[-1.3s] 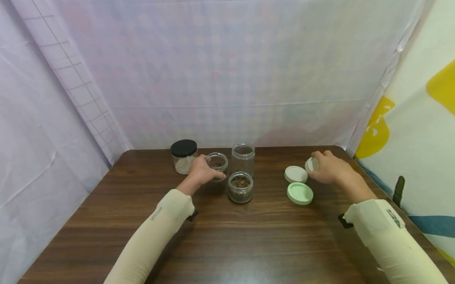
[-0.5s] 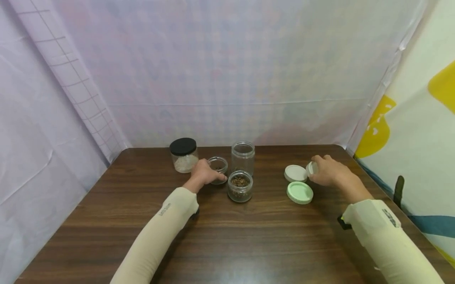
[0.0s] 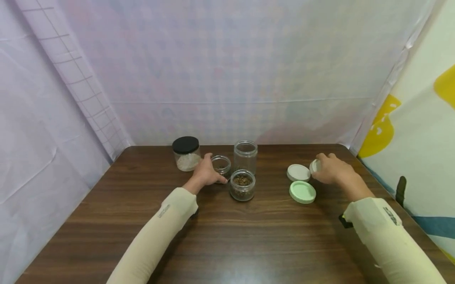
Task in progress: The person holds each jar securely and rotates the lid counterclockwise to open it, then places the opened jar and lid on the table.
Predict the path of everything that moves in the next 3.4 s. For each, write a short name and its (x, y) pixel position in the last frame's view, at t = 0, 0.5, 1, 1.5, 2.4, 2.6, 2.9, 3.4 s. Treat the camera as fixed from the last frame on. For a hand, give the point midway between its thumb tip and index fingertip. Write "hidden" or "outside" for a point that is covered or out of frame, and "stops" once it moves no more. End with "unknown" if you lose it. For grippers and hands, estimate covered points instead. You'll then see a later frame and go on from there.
small white lid: (315, 166) (317, 170) (318, 177) (318, 178) hidden hidden hidden hidden
left hand: (218, 165) (215, 164) (213, 159) (208, 154) (178, 155) (178, 154) (181, 154) (183, 155)
right hand: (313, 164) (317, 166) (316, 172) (316, 176) (295, 168) (285, 171) (282, 174) (283, 177)

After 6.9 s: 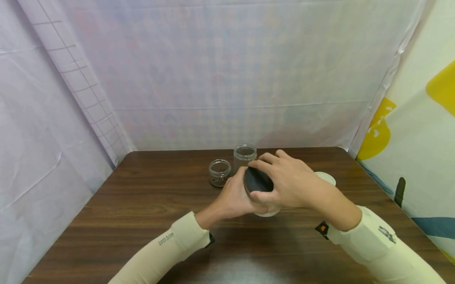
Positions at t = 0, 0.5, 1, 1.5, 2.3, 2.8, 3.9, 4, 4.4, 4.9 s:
black lid: (259, 181) (261, 185) (262, 179) (262, 177) (265, 180) (264, 179) (266, 183) (266, 182) (264, 182) (266, 188)
right hand: (247, 179) (251, 186) (256, 160) (253, 174) (255, 171) (255, 175) (257, 170) (258, 169) (254, 180) (257, 189)

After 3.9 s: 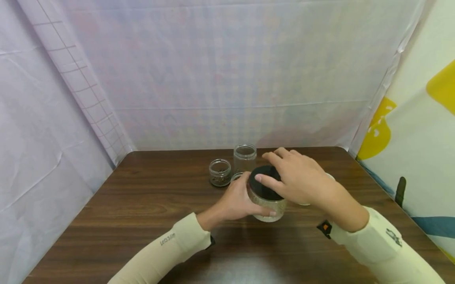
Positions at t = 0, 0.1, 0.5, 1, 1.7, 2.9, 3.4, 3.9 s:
right hand: (256, 169) (257, 169) (253, 179) (256, 188) (257, 171) (258, 167) (255, 183) (259, 190)

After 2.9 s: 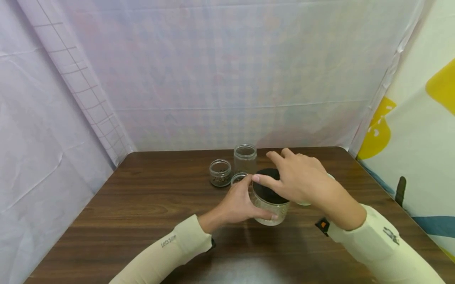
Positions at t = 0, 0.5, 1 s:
right hand: (258, 167) (255, 183) (259, 190)

